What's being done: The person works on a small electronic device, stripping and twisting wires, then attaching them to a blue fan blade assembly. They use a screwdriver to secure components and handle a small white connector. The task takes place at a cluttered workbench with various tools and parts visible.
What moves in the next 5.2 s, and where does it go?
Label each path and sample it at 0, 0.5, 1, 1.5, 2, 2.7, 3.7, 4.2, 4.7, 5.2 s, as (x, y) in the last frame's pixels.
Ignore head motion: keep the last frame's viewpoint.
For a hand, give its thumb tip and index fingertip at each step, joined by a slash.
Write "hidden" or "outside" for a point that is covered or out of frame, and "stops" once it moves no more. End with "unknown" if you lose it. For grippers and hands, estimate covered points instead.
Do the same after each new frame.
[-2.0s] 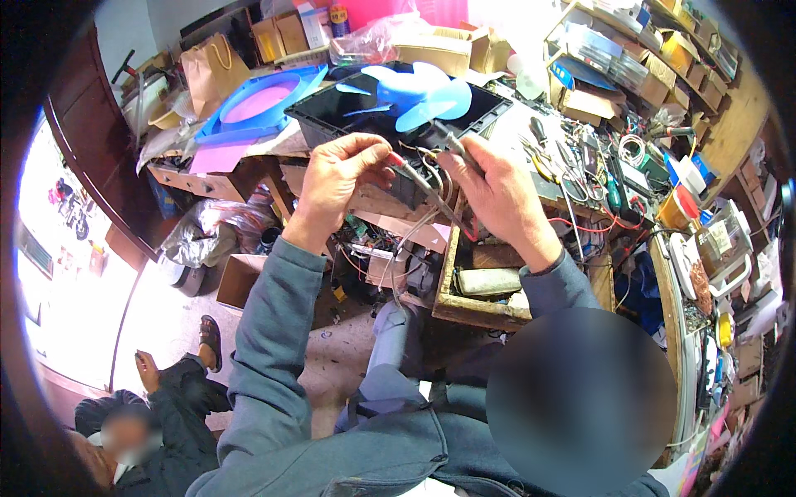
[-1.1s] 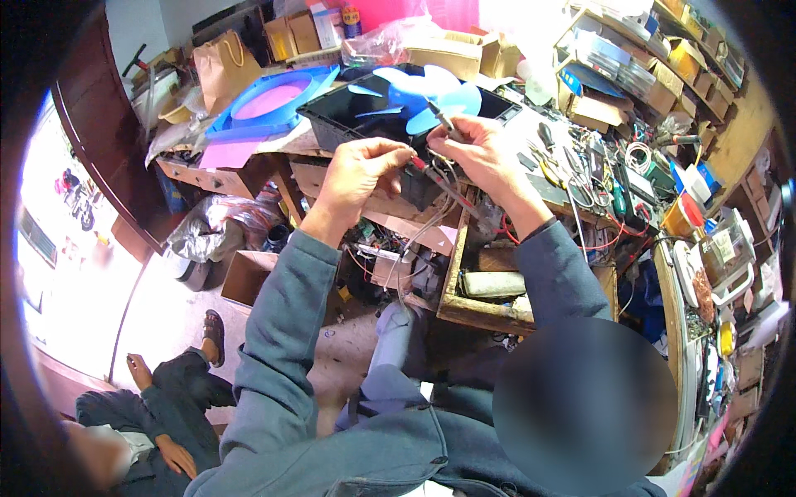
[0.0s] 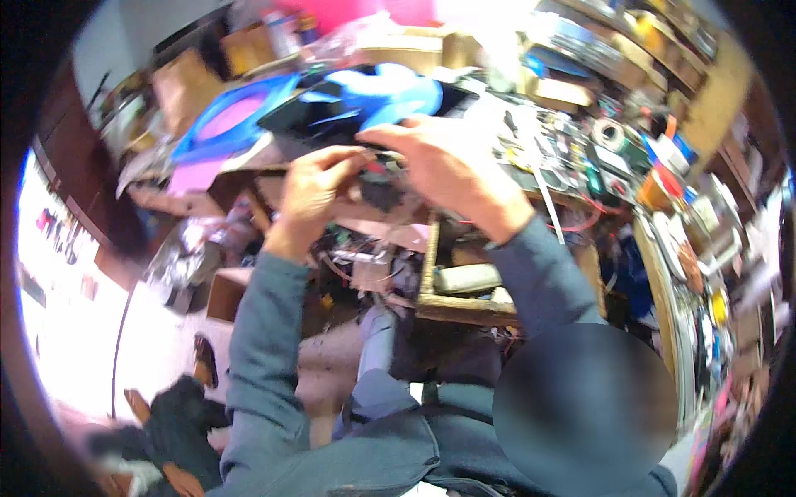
red multimeter test probe: (388, 176) (367, 179) (368, 170) (389, 177) (386, 179) (378, 202) stops
grey power cord with stripped wires: (400, 217) (387, 238) (388, 233) (390, 228) (384, 230) (382, 235) stops
left hand: (359, 158)/(367, 156) (338, 158)/(347, 152) (346, 157)/(352, 155) (355, 157)/(362, 158) (354, 161)/(362, 157) (336, 178)/(343, 173) (355, 172)/(363, 164) stops
right hand: (400, 154)/(373, 137) (387, 156)/(376, 145) (392, 150)/(385, 134) (395, 154)/(367, 133) (389, 150)/(371, 138) (402, 146)/(382, 132) (398, 156)/(377, 144) (429, 154)/(418, 143) (390, 156)/(385, 141) (377, 155)/(374, 145)

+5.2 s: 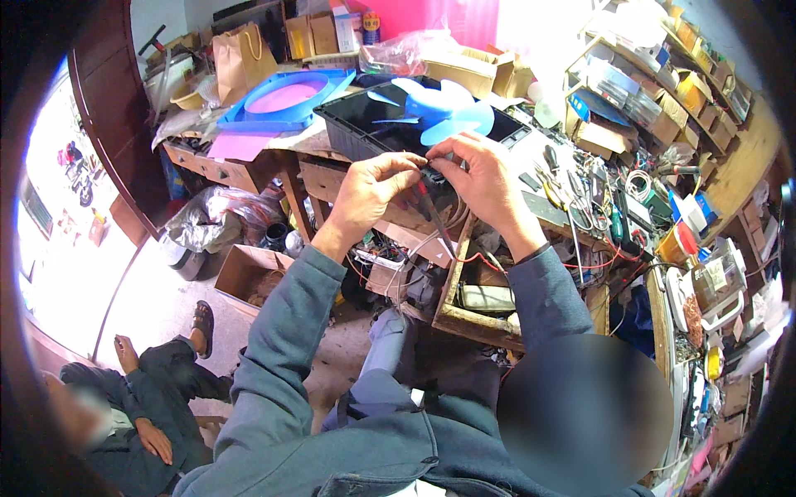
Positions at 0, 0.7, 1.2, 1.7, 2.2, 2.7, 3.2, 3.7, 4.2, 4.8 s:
red multimeter test probe: (433, 212) (433, 206) (410, 201) (402, 192) (397, 190) (402, 184) (384, 217) (393, 212) stops
left hand: (416, 175)/(423, 169) (407, 163)/(413, 161) (368, 149)/(377, 152) (359, 139)/(369, 142) (362, 143)/(374, 142) (367, 135)/(379, 135) (406, 142)/(413, 145) (437, 146)/(436, 141) (432, 141)/(429, 139) (430, 144)/(429, 143)
right hand: (438, 165)/(437, 155) (455, 153)/(457, 150) (441, 149)/(438, 148) (432, 158)/(437, 154) (442, 165)/(432, 156) (436, 160)/(434, 156) (456, 143)/(451, 141) (461, 144)/(454, 127) (451, 152)/(448, 128) (451, 145)/(449, 141)

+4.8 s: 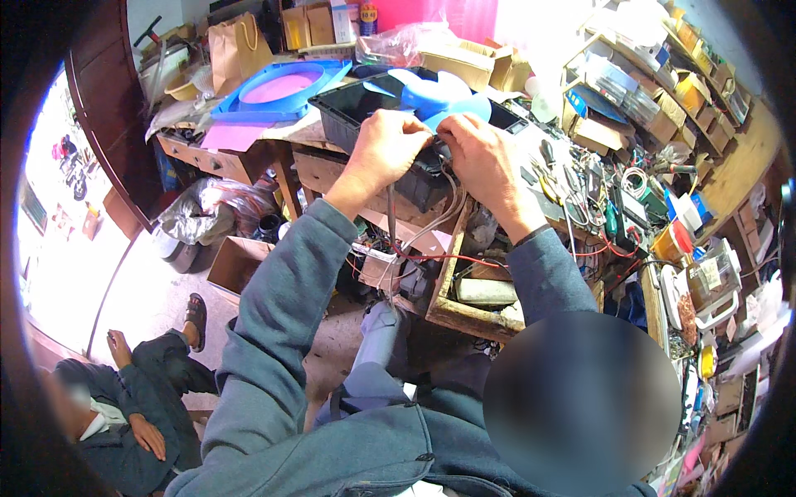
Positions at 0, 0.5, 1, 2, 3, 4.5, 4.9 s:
red multimeter test probe: (391, 205) (388, 211) (390, 210) (385, 206) (519, 269) hidden hidden
grey power cord with stripped wires: (423, 230) (424, 229) (424, 229) (440, 221) (428, 227) hidden (405, 246)
left hand: (425, 135)/(424, 134) (429, 141)/(434, 138) (433, 144)/(432, 144) (411, 129)/(411, 118) (405, 160)/(409, 149) (394, 184)/(403, 147) (448, 186)/(447, 171)
right hand: (447, 136)/(445, 132) (445, 136)/(450, 138) (456, 134)/(451, 127) (431, 132)/(451, 152) (532, 274)/(536, 274) (515, 155)/(513, 153) (538, 163)/(541, 161)

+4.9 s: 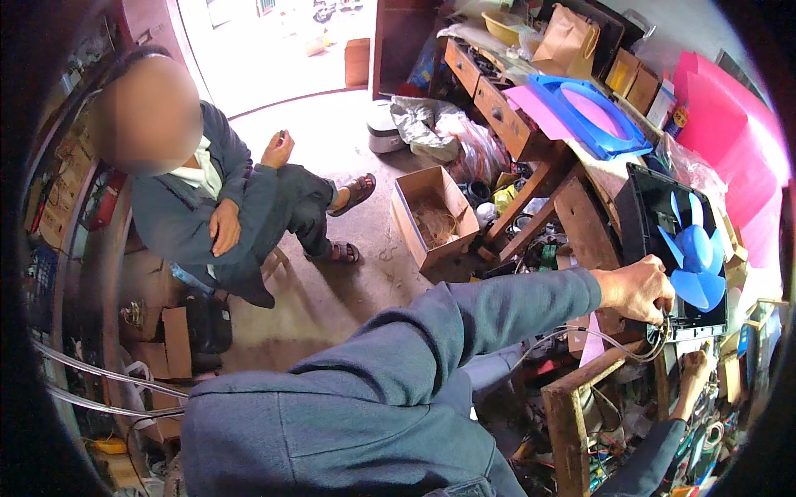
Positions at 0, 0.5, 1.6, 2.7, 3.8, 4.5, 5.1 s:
grey power cord with stripped wires: (607, 339) (610, 342) (623, 345) stops
left hand: (661, 329)/(667, 317) (667, 332)/(668, 318) (678, 292)/(677, 295) (671, 296)/(669, 292) (664, 302)/(663, 298) stops
right hand: (690, 362)/(692, 362) (695, 360)/(696, 363) (701, 295)/(701, 293) (689, 295)/(690, 287) (682, 302)/(685, 297) stops

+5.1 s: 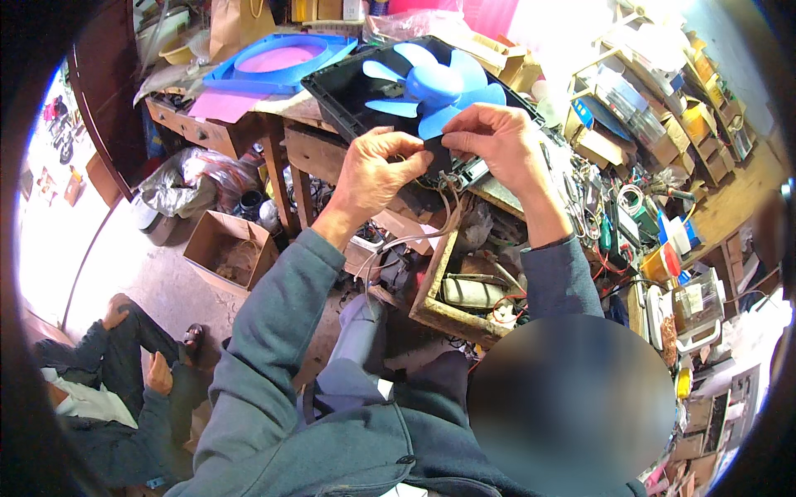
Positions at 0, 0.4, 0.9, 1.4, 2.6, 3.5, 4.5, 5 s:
left hand: (428, 161)/(425, 159) (432, 160)/(427, 160) (432, 161)/(427, 162) (431, 163)/(427, 159) (430, 163)/(427, 159) (424, 166)/(420, 164) (397, 180)/(407, 154) (399, 192)/(409, 152)
right hand: (447, 141)/(445, 134) (452, 142)/(457, 136) (449, 141)/(458, 140) (442, 133)/(458, 140) (447, 145)/(448, 134) (443, 141)/(443, 133) (432, 156)/(433, 148) (432, 157)/(434, 150)

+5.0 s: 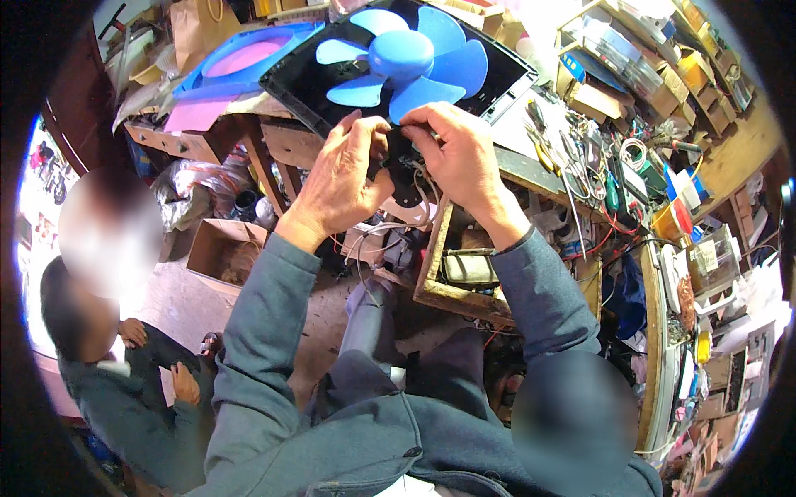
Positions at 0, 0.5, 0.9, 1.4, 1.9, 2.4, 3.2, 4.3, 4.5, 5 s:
left hand: (379, 172)/(384, 129) (384, 171)/(383, 121) (383, 172)/(383, 122) (383, 170)/(383, 121) (381, 167)/(375, 126) (375, 150)/(371, 134) (376, 141)/(378, 132) (387, 144)/(380, 129) stops
right hand: (409, 130)/(410, 122) (402, 134)/(402, 126) (400, 149)/(401, 145) (399, 141)/(399, 142) (390, 144)/(395, 146) (398, 143)/(394, 139) (410, 143)/(402, 136) (405, 139)/(403, 128) stops

